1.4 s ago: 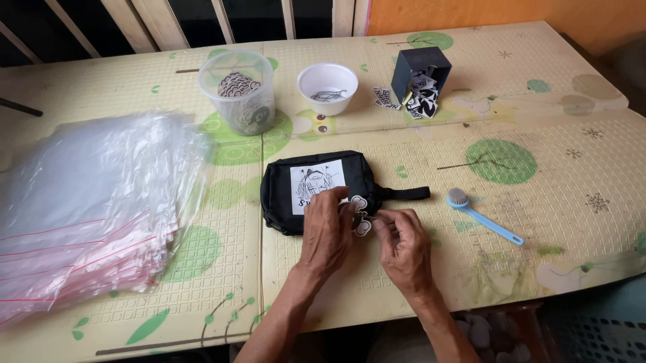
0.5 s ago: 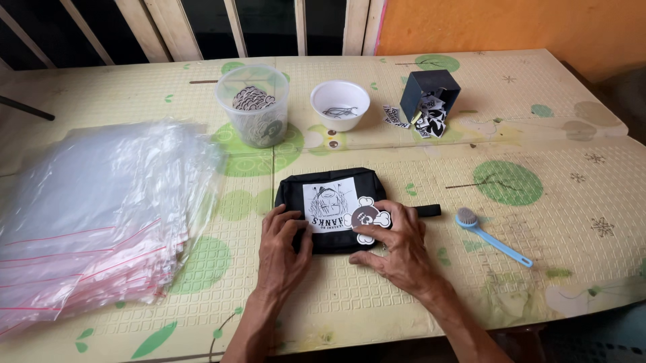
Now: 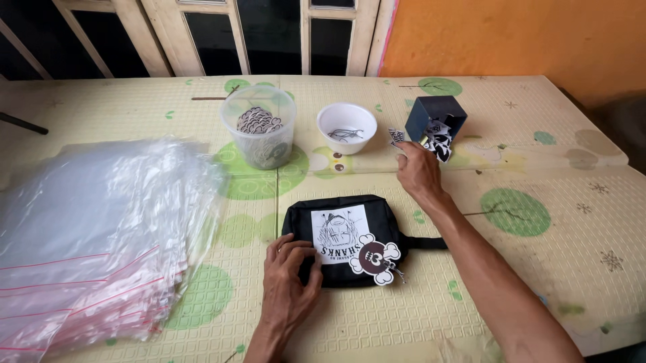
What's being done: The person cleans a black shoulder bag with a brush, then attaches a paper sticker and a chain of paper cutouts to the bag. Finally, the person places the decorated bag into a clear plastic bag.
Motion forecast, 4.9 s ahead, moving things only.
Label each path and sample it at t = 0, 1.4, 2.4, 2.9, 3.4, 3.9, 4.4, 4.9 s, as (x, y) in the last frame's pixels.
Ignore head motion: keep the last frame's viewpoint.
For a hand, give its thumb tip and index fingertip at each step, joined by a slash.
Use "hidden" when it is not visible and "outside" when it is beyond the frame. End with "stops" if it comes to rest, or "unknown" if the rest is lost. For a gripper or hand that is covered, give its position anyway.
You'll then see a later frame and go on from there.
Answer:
black pouch with white printed patch: (341, 240) (345, 244) (345, 244) (345, 244) (343, 245) (345, 246) (346, 246) (364, 252)
NAWRI paper sticker: (398, 139) (373, 316) (373, 362) (363, 284) (338, 294) stops
clear zip plastic bag: hidden hidden hidden hidden hidden hidden (93, 236) (107, 230)
left hand: (316, 263)/(316, 255) (361, 311)/(352, 280) (346, 309)/(342, 298) (312, 265)/(303, 253) (323, 270)/(319, 254) (333, 256)/(322, 229) (68, 245)/(74, 251) (93, 242)/(85, 245)
right hand: (400, 157)/(398, 143) (382, 300)/(381, 283) (377, 324)/(372, 316) (376, 244)/(365, 240) (398, 231)/(395, 216) (401, 232)/(397, 215) (402, 240)/(399, 225) (423, 250)/(420, 234)

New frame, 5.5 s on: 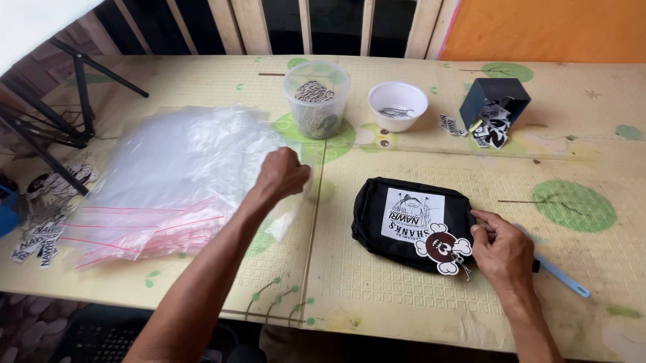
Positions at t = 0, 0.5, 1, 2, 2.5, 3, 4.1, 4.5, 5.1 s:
black pouch with white printed patch: (413, 223) (424, 222) (424, 221) (424, 221) (421, 224) (410, 225) (403, 215) (402, 215) (395, 217)
skull and crossbones paper tag: (442, 247) (442, 247) (442, 247) (442, 247) (442, 247) (447, 251) (428, 244) (427, 246) (417, 248)
NAWRI paper sticker: (406, 220) (406, 220) (406, 220) (406, 220) (406, 220) (404, 223) (393, 212) (394, 213) (387, 213)
clear zip plastic bag: (247, 171) (305, 172) (304, 173) (301, 177) (306, 175) (310, 173) (299, 168) (301, 170) (293, 172)
left hand: (298, 173)/(299, 180) (347, 214)/(343, 203) (338, 201)/(339, 195) (327, 181)/(330, 177) (340, 187)/(344, 185) (342, 192)/(351, 188) (353, 189)/(338, 200) (348, 193)/(348, 191) (341, 204)/(342, 199)
right hand: (480, 229)/(473, 213) (492, 230)/(486, 213) (488, 214)/(495, 199) (369, 185)/(374, 181) (463, 216)/(480, 200) (456, 205)/(468, 191) (446, 199)/(457, 184) (447, 202)/(457, 188) (444, 202)/(450, 185)

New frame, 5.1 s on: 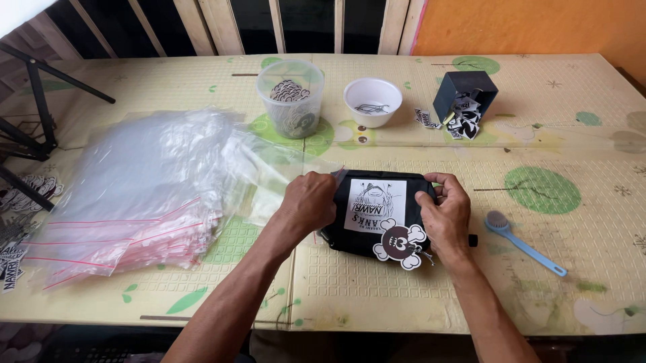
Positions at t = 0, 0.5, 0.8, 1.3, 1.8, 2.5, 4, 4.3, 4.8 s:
black pouch with white printed patch: (376, 213) (364, 210) (360, 210) (354, 210) (363, 212) (365, 214) (365, 229) (363, 230) (346, 231)
skull and crossbones paper tag: (399, 242) (382, 239) (380, 238) (381, 225) (389, 227) (385, 230) (391, 250) (391, 253) (362, 253)
NAWRI paper sticker: (368, 210) (355, 207) (352, 205) (349, 208) (356, 212) (354, 212) (356, 227) (355, 229) (337, 227)
clear zip plastic bag: (273, 173) (266, 174) (259, 172) (254, 176) (258, 180) (264, 179) (261, 196) (260, 198) (257, 194)
left hand: (323, 203)/(323, 197) (336, 193)/(331, 180) (326, 237)/(329, 160) (314, 260)/(328, 165) (321, 261)/(340, 171) (342, 254)/(352, 175) (344, 187)/(336, 190) (345, 187)/(336, 190) (343, 179)/(334, 190)
right hand: (423, 195)/(428, 178) (396, 194)/(407, 181) (382, 293)/(379, 192) (378, 253)/(385, 197) (385, 251)/(406, 210) (381, 254)/(401, 210) (400, 237)/(420, 221) (395, 298)/(391, 248) (370, 271)/(373, 245)

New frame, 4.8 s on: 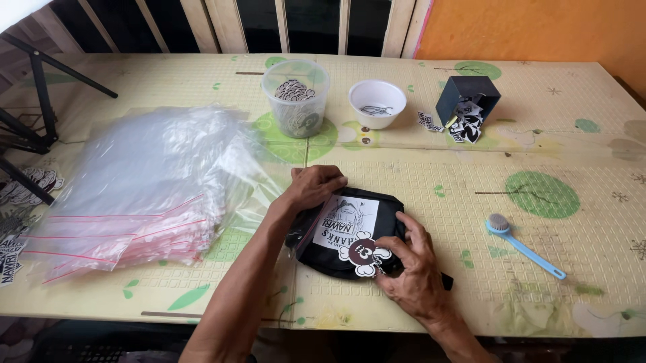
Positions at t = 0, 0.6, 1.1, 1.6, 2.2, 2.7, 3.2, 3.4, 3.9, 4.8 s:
black pouch with white printed patch: (348, 231) (368, 220) (361, 216) (357, 216) (360, 214) (358, 212) (363, 214) (361, 214) (359, 215) (356, 218)
skull and crossbones paper tag: (364, 252) (381, 247) (371, 239) (369, 248) (384, 245) (381, 242) (402, 240) (397, 242) (393, 244) (380, 241)
NAWRI paper sticker: (339, 227) (358, 216) (351, 213) (350, 213) hidden hidden (355, 217) (352, 216) stops
clear zip plastic bag: (260, 192) (295, 176) (289, 179) (284, 179) (284, 177) (286, 174) (277, 197) (276, 197) (273, 197) (269, 200)
left hand: (346, 179)/(337, 190) (327, 219)/(311, 214) (300, 240)/(310, 233) (291, 244)/(306, 240) (299, 244)/(309, 241) (312, 230)/(305, 233) (323, 256)/(328, 238) (325, 269)/(329, 240) (325, 261)/(328, 239) (320, 262)/(328, 242)
right hand: (372, 271)/(376, 245) (386, 265)/(395, 242) (370, 255)/(386, 234) (357, 269)/(379, 223) (330, 235)/(330, 243) (326, 235)/(328, 241) (344, 248)/(346, 258) (337, 247)/(340, 255) (337, 248)/(335, 254) (372, 277)/(391, 216)

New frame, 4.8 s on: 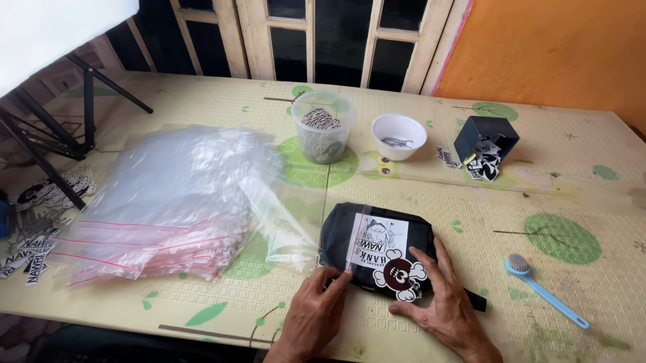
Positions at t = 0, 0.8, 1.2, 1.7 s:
skull and crossbones paper tag: (400, 274) (397, 276) (380, 290) (381, 289)
left hand: (340, 290)/(350, 271) (341, 291)/(351, 270) (348, 293)/(357, 276) (363, 201)/(345, 212)
right hand: (391, 310)/(413, 250) (418, 275)/(432, 237) (398, 272)/(419, 233) (401, 274)/(412, 239)

